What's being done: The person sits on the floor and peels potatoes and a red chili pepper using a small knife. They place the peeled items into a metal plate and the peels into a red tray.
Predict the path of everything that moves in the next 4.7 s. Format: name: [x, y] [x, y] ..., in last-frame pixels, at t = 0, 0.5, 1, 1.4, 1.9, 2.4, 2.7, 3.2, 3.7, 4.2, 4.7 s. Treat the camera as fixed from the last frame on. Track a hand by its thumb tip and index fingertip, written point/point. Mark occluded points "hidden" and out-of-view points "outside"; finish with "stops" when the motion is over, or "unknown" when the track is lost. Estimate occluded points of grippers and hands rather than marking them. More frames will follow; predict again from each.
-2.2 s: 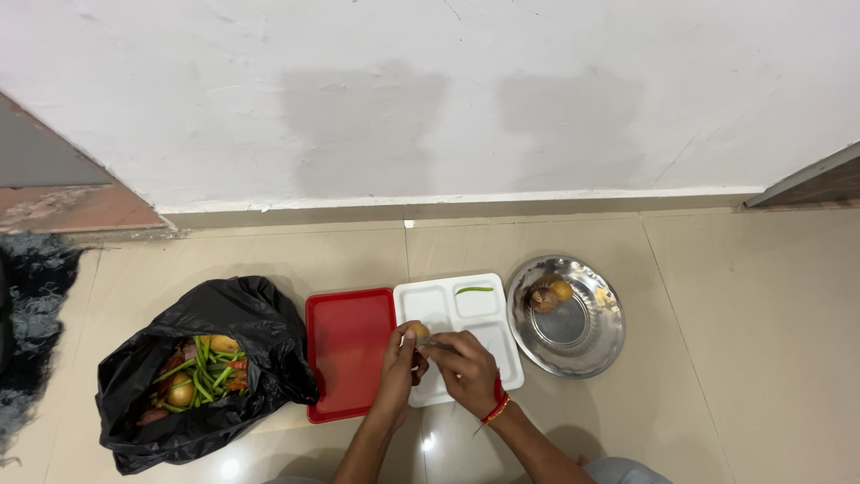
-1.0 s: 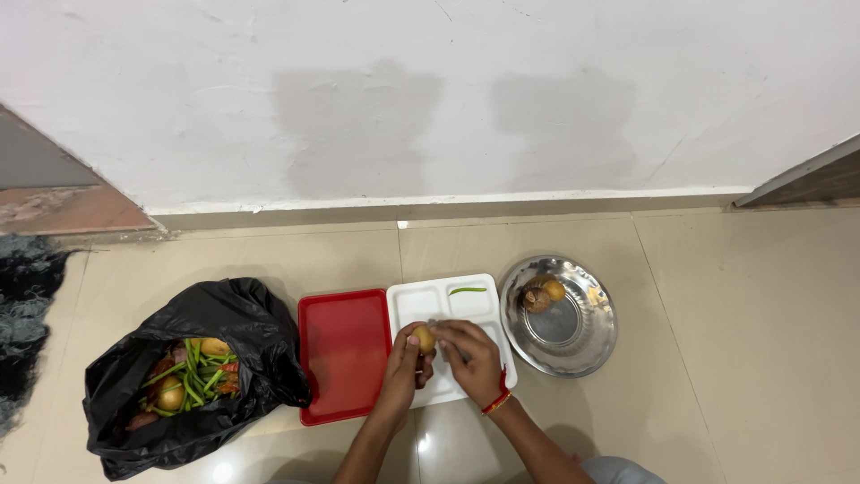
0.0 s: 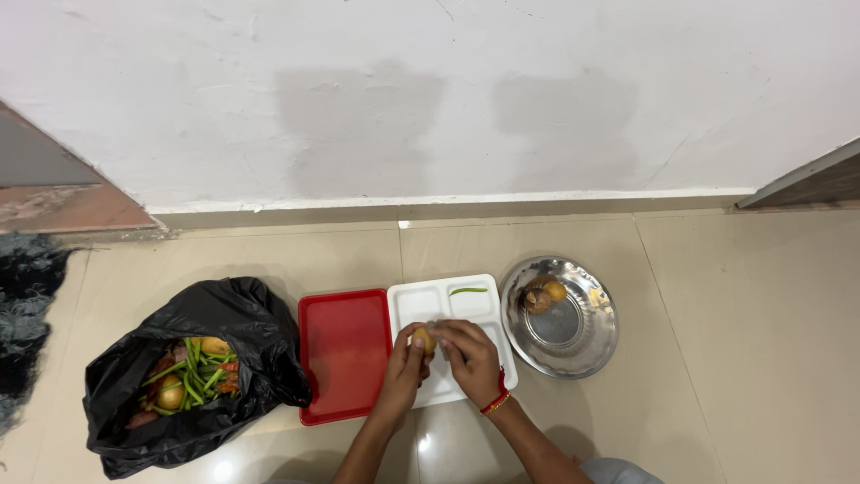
right hand: [445, 340]/[433, 328] [440, 352]/[422, 342] [443, 341]/[434, 328] [444, 339]/[434, 327] [441, 345]/[430, 334] [440, 345]/[429, 332] [438, 349]/[425, 341] [442, 341]/[431, 330] [440, 348]/[428, 337] [441, 347]/[428, 338] [445, 342]/[432, 333]

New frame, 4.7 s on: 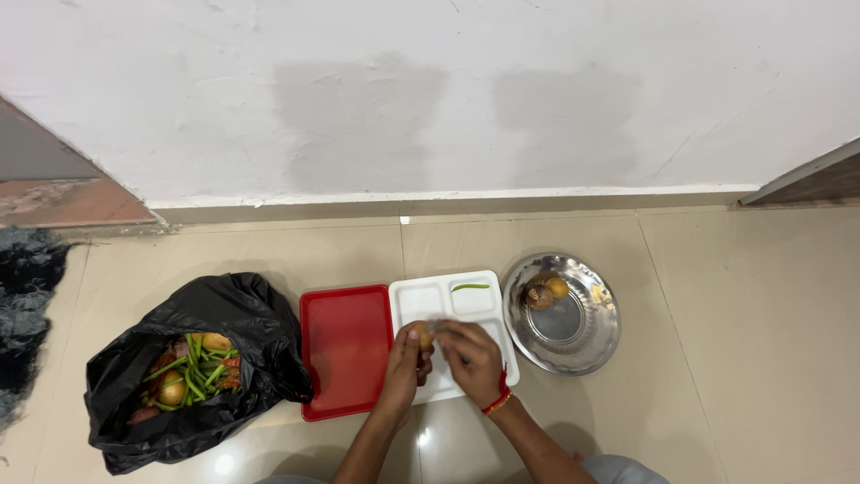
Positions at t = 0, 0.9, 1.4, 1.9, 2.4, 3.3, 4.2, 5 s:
small yellow-brown potato: [422, 335] [429, 336] [419, 331] [437, 341] [422, 337] [437, 346] [431, 339] [416, 338]
small grey cloth: [435, 333] [443, 335] [439, 339] [450, 339] [442, 339] [451, 340] [448, 340] [430, 336]
left hand: [413, 330]/[431, 329] [427, 338]/[438, 331] [424, 333]/[433, 329] [440, 349]/[435, 329] [426, 337]/[425, 321] [442, 360]/[430, 318] [439, 347]/[432, 319] [435, 350]/[422, 329]

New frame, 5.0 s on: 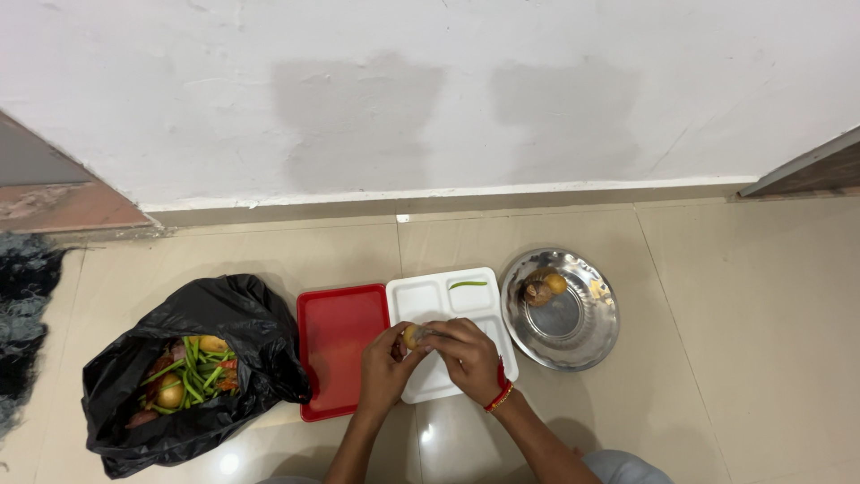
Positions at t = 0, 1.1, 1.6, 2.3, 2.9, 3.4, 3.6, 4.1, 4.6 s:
small yellow-brown potato: [410, 336] [410, 334] [419, 338] [423, 339] [426, 342] [412, 335] [427, 341] [418, 342] [416, 338]
small grey cloth: [423, 333] [433, 341] [438, 341] [441, 338] [442, 338] [428, 336] [443, 338] [429, 334] [440, 342]
right hand: [441, 345]/[425, 339] [441, 343]/[425, 335] [441, 337]/[429, 327] stops

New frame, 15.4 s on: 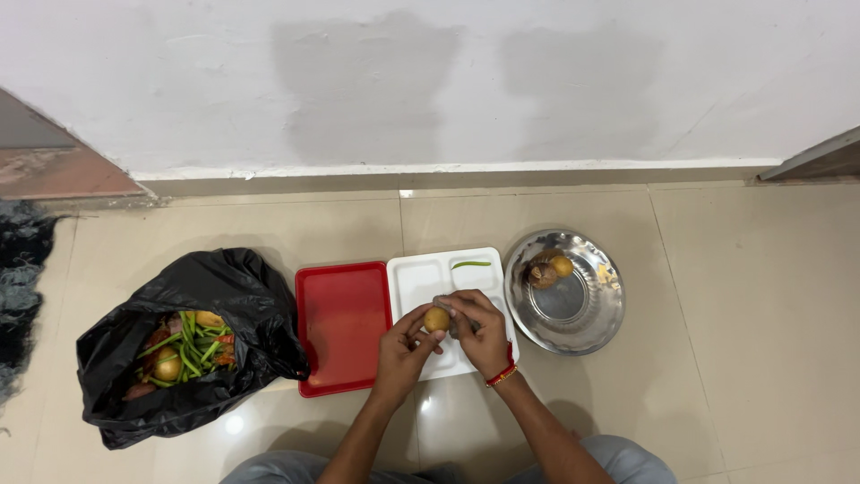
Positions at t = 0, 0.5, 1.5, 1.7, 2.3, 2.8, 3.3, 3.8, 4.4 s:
small yellow-brown potato: [435, 319] [425, 313] [416, 314] [427, 321] [434, 421] hidden hidden hidden [431, 309]
small grey cloth: [454, 319] [445, 320] [439, 327] [446, 324] [440, 330] [461, 308] [466, 308] [467, 307] [452, 318]
left hand: [439, 332]/[430, 305] [432, 325]/[424, 299] [427, 324]/[417, 313] [432, 329]/[420, 320] [433, 322]/[427, 324] [443, 448]/[448, 426] [449, 453]/[459, 435] [428, 433]/[433, 418] [426, 324]/[423, 299]
right hand: [450, 311]/[438, 301] [447, 313]/[436, 301] [445, 322]/[430, 312] [446, 317]/[435, 304] [439, 322]/[430, 308] [465, 299]/[461, 279] [466, 301]/[462, 280] [465, 301]/[463, 280] [444, 311]/[436, 294]

